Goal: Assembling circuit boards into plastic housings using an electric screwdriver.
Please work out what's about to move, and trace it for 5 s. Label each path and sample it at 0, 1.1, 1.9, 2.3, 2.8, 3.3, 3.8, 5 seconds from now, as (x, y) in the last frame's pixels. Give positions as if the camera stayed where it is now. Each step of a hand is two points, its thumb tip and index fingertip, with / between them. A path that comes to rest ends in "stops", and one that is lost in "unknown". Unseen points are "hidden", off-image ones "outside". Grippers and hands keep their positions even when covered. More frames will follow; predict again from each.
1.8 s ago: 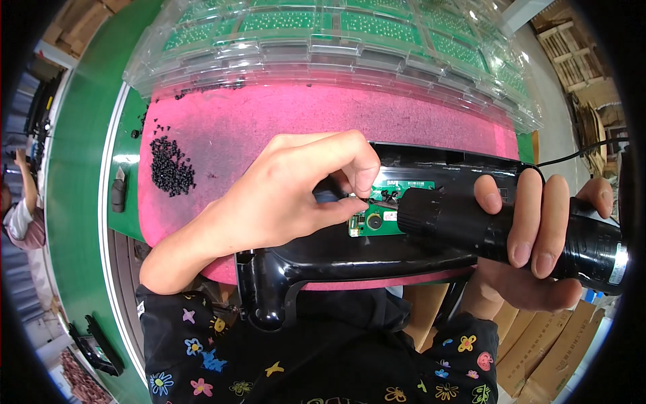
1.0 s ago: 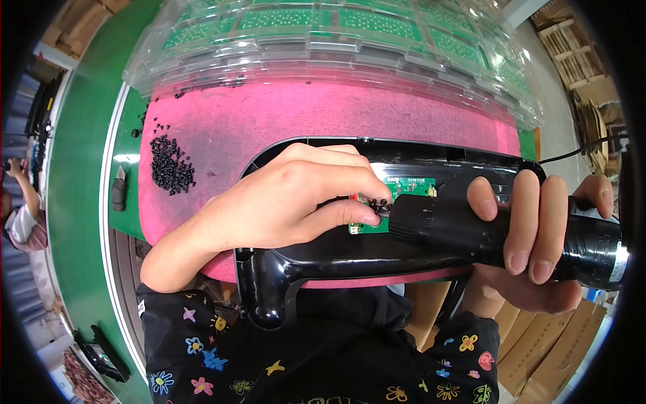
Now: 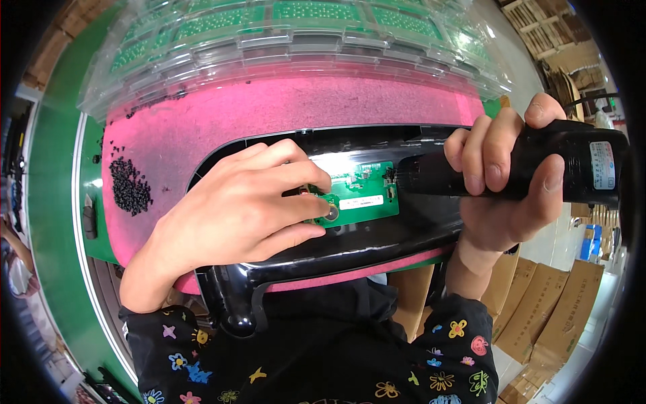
black electric screwdriver: (510, 165) (502, 167) (474, 195) (460, 173) (459, 171) (452, 178) (411, 136) (455, 212)
left hand: (309, 236)/(314, 212) (319, 234)/(324, 208) (320, 216)/(316, 198) (314, 220)/(307, 188) (298, 201)/(309, 176) (297, 165)/(283, 162) (298, 171)/(285, 160) (309, 205)/(319, 196)
right hand: (572, 171)/(531, 100) (575, 144)/(538, 102) (589, 229)/(560, 145) (576, 215)/(524, 112) (569, 209)/(524, 103) (523, 245)/(501, 106) (350, 227)/(339, 36) (561, 313)/(562, 121)

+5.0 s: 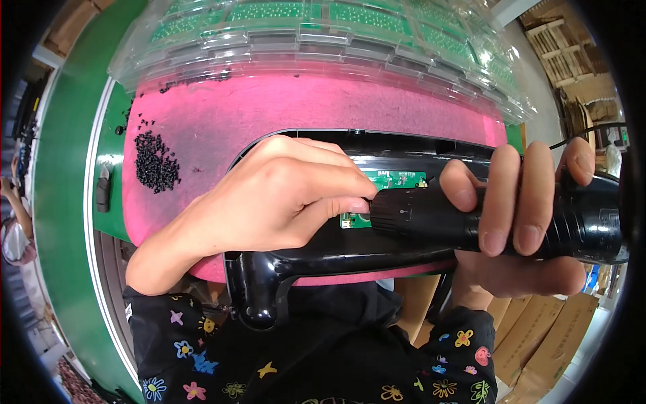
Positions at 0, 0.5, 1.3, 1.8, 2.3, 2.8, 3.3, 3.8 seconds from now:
black electric screwdriver: (495, 218) (486, 217) (476, 252) (512, 240) (535, 224) (535, 227) (534, 230) (530, 209)
left hand: (351, 202)/(362, 195) (341, 162)/(325, 165) (348, 203)/(342, 187) (360, 216)/(360, 201) (341, 214)/(363, 180) (335, 212)/(356, 185) (333, 209)/(355, 185) (338, 176)/(357, 150)
right hand: (571, 305)/(580, 156) (502, 323)/(507, 142) (443, 361)/(453, 230) (551, 351)/(605, 196) (604, 295)/(604, 197) (592, 305)/(589, 211) (570, 319)/(574, 223) (610, 236)/(587, 176)

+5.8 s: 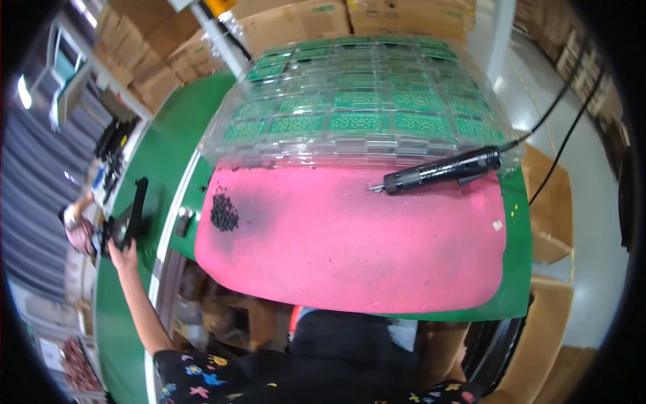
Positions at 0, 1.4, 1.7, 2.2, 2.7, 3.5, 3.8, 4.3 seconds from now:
black plastic housing with green circuit board: (125, 224) (124, 245) stops
black plastic housing: (493, 353) (383, 265) (381, 269) (363, 250) (353, 255) stops
green circuit board: hidden hidden (446, 59) (398, 49) (332, 195) (349, 243) stops
left hand: (110, 236)/(114, 232) (322, 223)/(324, 210) (319, 226)/(325, 213) (309, 205)/(313, 164) (299, 216)/(301, 168) (315, 270)/(328, 223) (318, 267)/(330, 222) (323, 266)/(333, 222)
right hand: (455, 298)/(456, 301) (440, 86)/(432, 74) (456, 72)/(452, 61) (412, 54)/(405, 38) (376, 181)/(369, 166) (386, 267)/(388, 223) (387, 265)/(387, 222) (391, 264)/(390, 221)

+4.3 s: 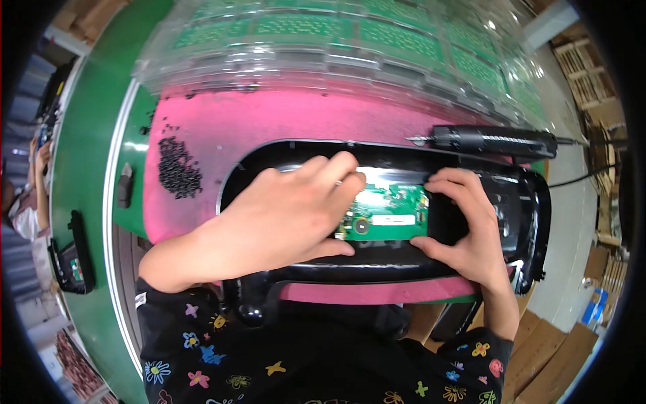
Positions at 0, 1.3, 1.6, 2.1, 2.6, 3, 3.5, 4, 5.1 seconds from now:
black electric screwdriver: (492, 141) (504, 111) (513, 111) (518, 214) (515, 243) (502, 246) (531, 233) (527, 213) (504, 247)
left hand: (339, 243)/(358, 182) (189, 124)/(177, 104) (172, 119)/(172, 114) (348, 206)/(360, 190) (352, 210)/(360, 192) (353, 210)/(361, 193) (349, 176)/(351, 169) (350, 228)/(352, 213) (361, 222)/(363, 206)
right hand: (422, 239)/(433, 190) (537, 112)/(546, 71) (519, 109)/(504, 63) (589, 255)/(590, 171) (569, 327)/(593, 241) (546, 335)/(580, 247) (586, 287)/(591, 193) (556, 224)/(542, 163) (568, 314)/(587, 221)

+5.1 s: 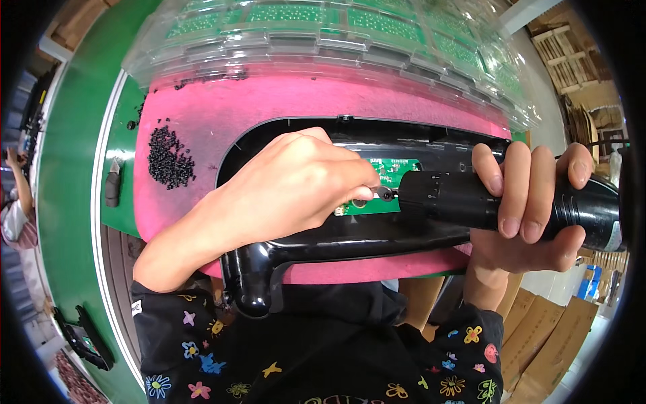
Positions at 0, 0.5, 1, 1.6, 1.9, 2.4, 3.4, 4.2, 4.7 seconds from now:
black electric screwdriver: (508, 205) (494, 204) (487, 184) (488, 103) (493, 177) (501, 198) (498, 199) (519, 237) (516, 251)
left hand: (364, 201)/(365, 185) (358, 195)/(362, 178) (330, 131)/(337, 119) (322, 144)/(327, 130) (333, 167)/(332, 154) (351, 174)/(353, 162) (342, 159)/(352, 141) (356, 198)/(369, 178) (366, 215)/(382, 189)
right hand: (576, 253)/(578, 172) (551, 268)/(562, 170) (513, 210)/(508, 128) (399, 149)/(382, 72) (500, 256)/(496, 103) (576, 295)/(592, 181) (367, 294)/(375, 186) (565, 315)/(577, 219) (576, 333)/(603, 252)

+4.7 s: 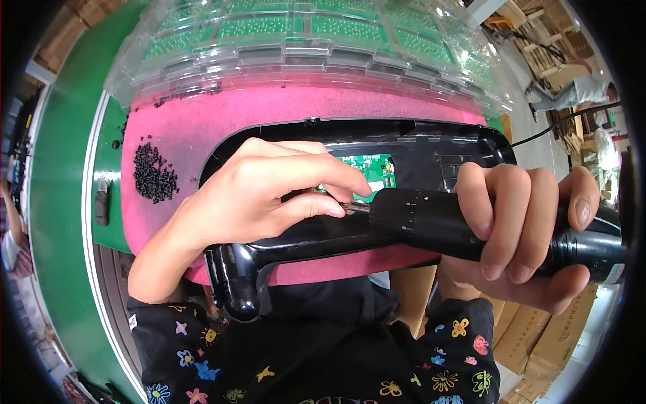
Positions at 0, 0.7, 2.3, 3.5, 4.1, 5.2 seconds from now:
black electric screwdriver: (495, 230) (501, 179) (450, 97) stops
black plastic housing: (348, 202) (348, 202) (100, 222) (48, 276) hidden hidden
black plastic housing: hidden hidden (452, 265) (447, 265) (456, 270) (521, 202)
left hand: (338, 212)/(351, 184) (276, 147)/(261, 125) (21, 247)/(23, 255) (50, 184)/(38, 162) unknown
right hand: (571, 304)/(587, 214) (508, 179)/(486, 128) (414, 283)/(425, 289) (430, 296)/(457, 283) (434, 292)/(457, 290) (512, 271)/(516, 276)

